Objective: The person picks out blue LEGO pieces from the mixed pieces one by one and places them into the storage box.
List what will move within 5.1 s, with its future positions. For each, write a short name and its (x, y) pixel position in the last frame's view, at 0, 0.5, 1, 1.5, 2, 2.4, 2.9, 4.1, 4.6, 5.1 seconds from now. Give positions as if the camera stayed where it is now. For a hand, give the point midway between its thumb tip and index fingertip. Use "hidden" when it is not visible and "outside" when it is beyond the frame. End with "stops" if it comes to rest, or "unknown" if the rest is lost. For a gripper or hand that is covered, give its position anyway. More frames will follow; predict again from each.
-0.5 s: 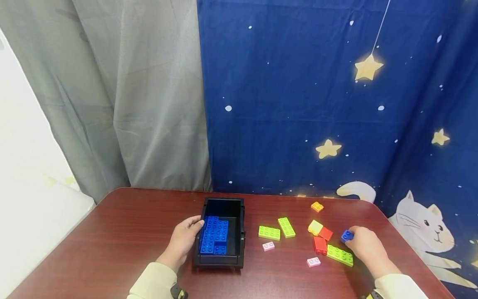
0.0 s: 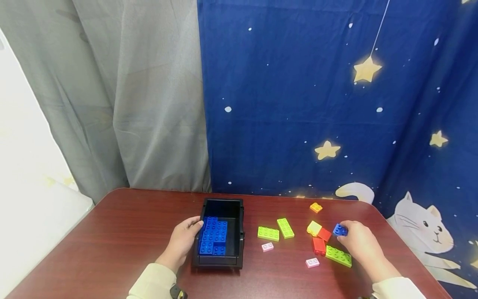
small blue LEGO brick: (340, 230) (330, 228) (317, 228) (304, 230) (288, 233) (271, 234) (250, 234) (228, 229) (226, 232) (226, 236)
right hand: (337, 234) (326, 231) (314, 232) (301, 233) (284, 237) (266, 237) (245, 236) (224, 231) (225, 234) (224, 236)

